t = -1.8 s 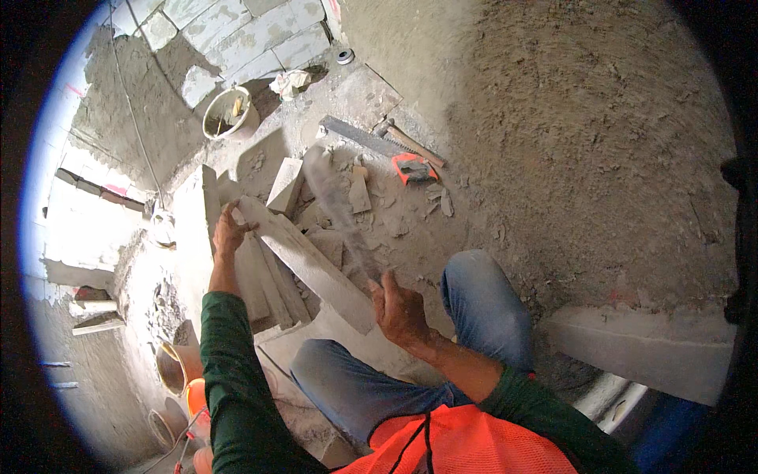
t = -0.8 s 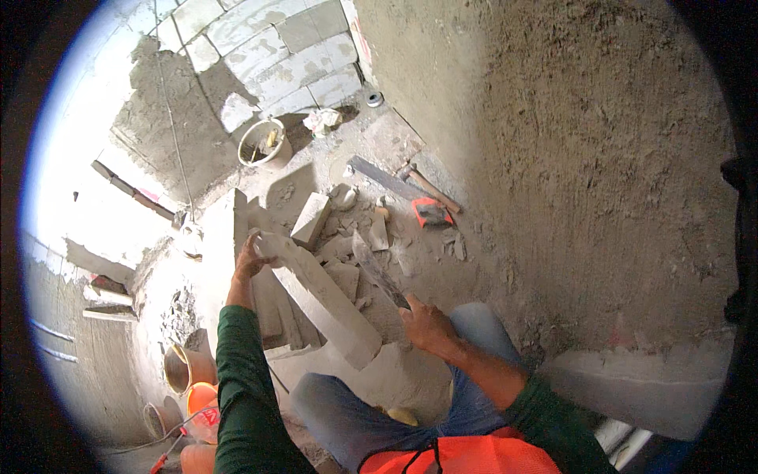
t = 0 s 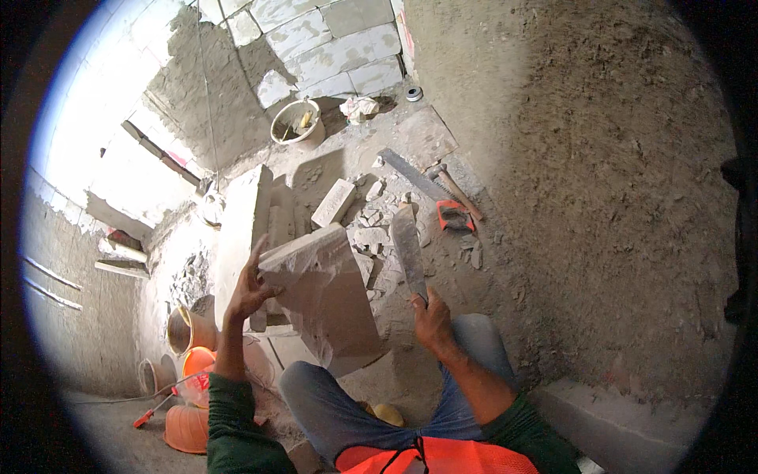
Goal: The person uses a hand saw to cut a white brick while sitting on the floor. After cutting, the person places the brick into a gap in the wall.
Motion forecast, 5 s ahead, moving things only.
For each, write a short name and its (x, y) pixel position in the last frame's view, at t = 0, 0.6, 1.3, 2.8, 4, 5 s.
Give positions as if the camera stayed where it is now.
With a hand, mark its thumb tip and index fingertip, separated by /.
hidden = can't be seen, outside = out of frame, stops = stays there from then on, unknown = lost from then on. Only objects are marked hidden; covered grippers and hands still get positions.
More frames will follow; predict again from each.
large white concrete block: (324, 296) (324, 321) (294, 240) (382, 284) (369, 266) (369, 272)
machete with dark handle: (409, 252) (404, 256) (410, 250) (418, 260) (366, 217) (372, 227)
left hand: (285, 288)/(271, 241) (298, 327)/(297, 292) (249, 253)/(223, 252) (436, 336)/(408, 331) (333, 230)/(330, 217) (333, 231)/(329, 220)
right hand: (414, 294)/(424, 295) (409, 294)/(415, 292) (409, 283)/(417, 281) (422, 298)/(442, 289) (382, 287)/(393, 273) (384, 284)/(391, 275)

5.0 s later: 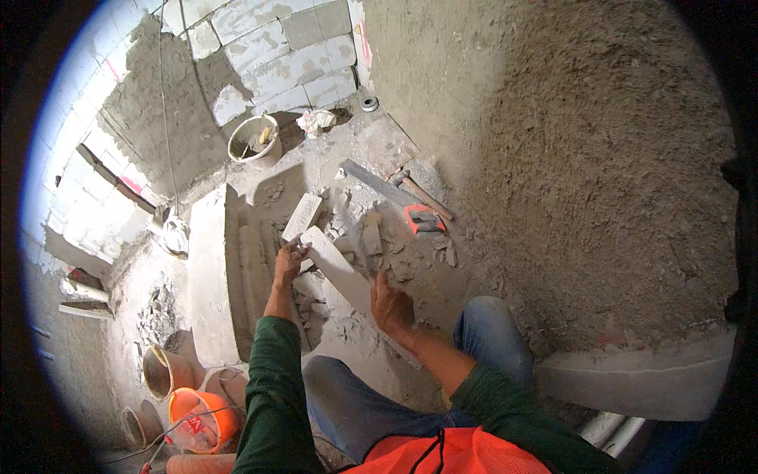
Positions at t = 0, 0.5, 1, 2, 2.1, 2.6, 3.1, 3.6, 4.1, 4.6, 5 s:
machete with dark handle: (354, 237) (351, 261) (350, 260) (353, 244) (362, 215) (380, 228) (375, 222) (370, 265) stops
right hand: (374, 292)/(379, 282) (367, 281)/(377, 274) (375, 296)/(381, 284) (382, 300)/(390, 288) (386, 294)/(392, 283) (389, 302)/(396, 291) (386, 291)/(394, 284) (383, 279)/(387, 274) (378, 293)/(388, 288) stops

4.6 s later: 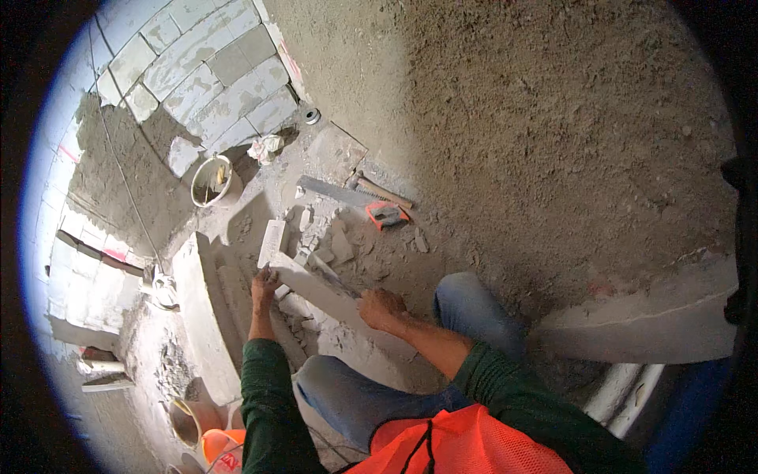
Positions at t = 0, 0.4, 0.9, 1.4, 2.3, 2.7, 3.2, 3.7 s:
machete with dark handle: (334, 277) (333, 280) (331, 283) (323, 250) (327, 267) (336, 278) (334, 253) (341, 254)
right hand: (353, 294)/(364, 289) (351, 296)/(360, 294) (361, 311)/(369, 306) (364, 305)/(369, 287) (370, 317)/(375, 303) (371, 315)/(377, 304) (375, 316)/(381, 307) (380, 325)/(386, 319)

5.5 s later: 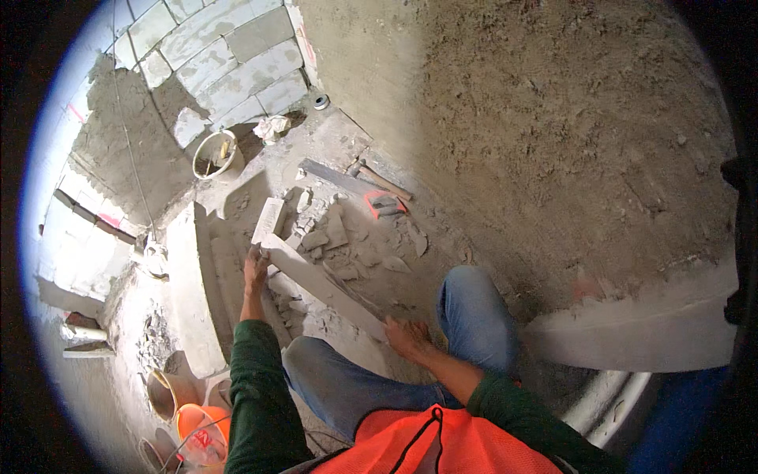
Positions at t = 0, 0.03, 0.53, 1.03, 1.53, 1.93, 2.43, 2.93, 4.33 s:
large white concrete block: (327, 290) (326, 292) (337, 291) (341, 280) (341, 277) (342, 278) (339, 280) (337, 280) (332, 280)
machete with dark handle: (356, 297) (355, 297) (377, 246) (445, 167) (404, 287) (375, 255) (360, 238) (364, 238) (380, 280)
left hand: (268, 250)/(262, 245) (266, 251)/(260, 247) (290, 239)/(265, 239) (282, 240)/(257, 240) (269, 245)/(256, 245) (265, 246)/(255, 247) (263, 251)/(253, 244) (261, 249)/(252, 244) (258, 246)/(249, 243)
right hand: (384, 328)/(387, 324) (382, 328)/(384, 324) (401, 301)/(414, 304) (471, 231)/(479, 247) (425, 306)/(423, 294) (418, 295)/(421, 279) (412, 284)/(415, 273) (410, 286)/(408, 272) (421, 300)/(418, 286)

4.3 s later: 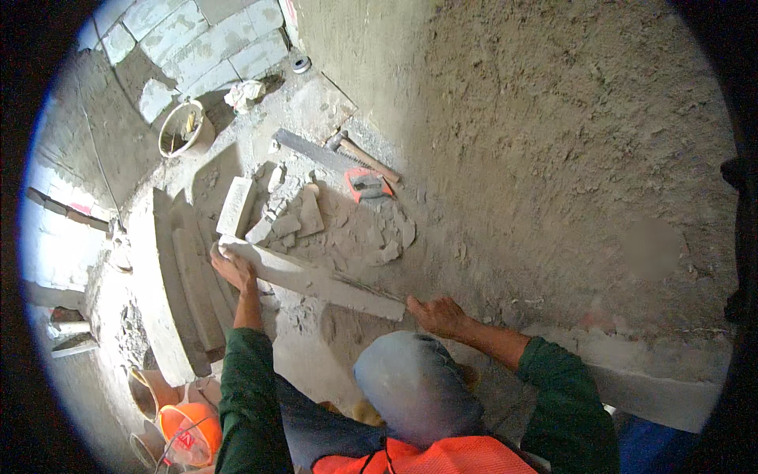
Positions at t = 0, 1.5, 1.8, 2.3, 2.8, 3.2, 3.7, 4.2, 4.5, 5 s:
large white concrete block: (310, 282) hidden (356, 235) (325, 316) (253, 312) (224, 311) (223, 324) (227, 340) (232, 337) (225, 333)
machete with dark handle: (365, 289) (477, 222) (450, 228) (468, 269) (413, 280) (312, 279) (230, 284) (202, 283) (237, 317) (228, 298)
left hand: (225, 247)/(216, 243) (353, 163)/(323, 161) (302, 184)/(276, 185) (252, 286)/(235, 286) (236, 318)/(180, 311) (193, 335)/(166, 327) (189, 352)/(168, 334) (206, 383)/(180, 357) (208, 374)/(183, 353) (199, 365)/(176, 344)
right hand: (412, 315)/(409, 298) (490, 264)/(501, 236) (469, 285)/(464, 265) (474, 331)/(478, 330) (438, 344)/(449, 346) (357, 352)/(365, 346) (297, 362)/(300, 336) (283, 360)/(285, 338) (291, 356)/(285, 332) (289, 355)/(285, 327)

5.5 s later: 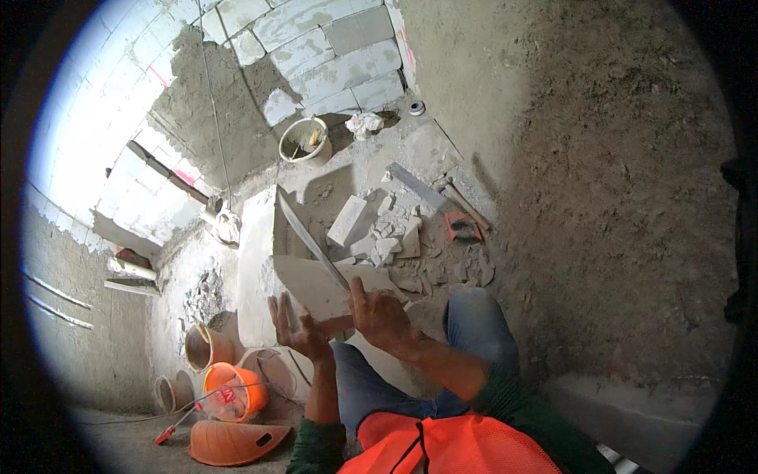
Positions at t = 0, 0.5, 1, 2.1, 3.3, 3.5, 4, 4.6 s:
large white concrete block: (330, 293) (323, 289) (324, 286) (316, 266) (319, 267) (322, 270) (320, 267) (323, 286)
machete with dark handle: (313, 244) (307, 219) (343, 218) (330, 241) (350, 232) (352, 277) (363, 281) (335, 272)
left hand: (303, 313)/(285, 297) (306, 305)/(286, 293) (304, 300)/(284, 288) (278, 249)/(268, 243) (272, 249)/(264, 242) (270, 247)/(263, 240) (271, 247)/(265, 241) (316, 291)/(295, 281)
right hand: (359, 306)/(360, 285) (357, 304)/(363, 288) (371, 301)/(380, 293) (365, 286)/(372, 280) (374, 295)/(377, 277) (389, 314)/(390, 301) (397, 320)/(401, 302) (371, 310)/(374, 295)

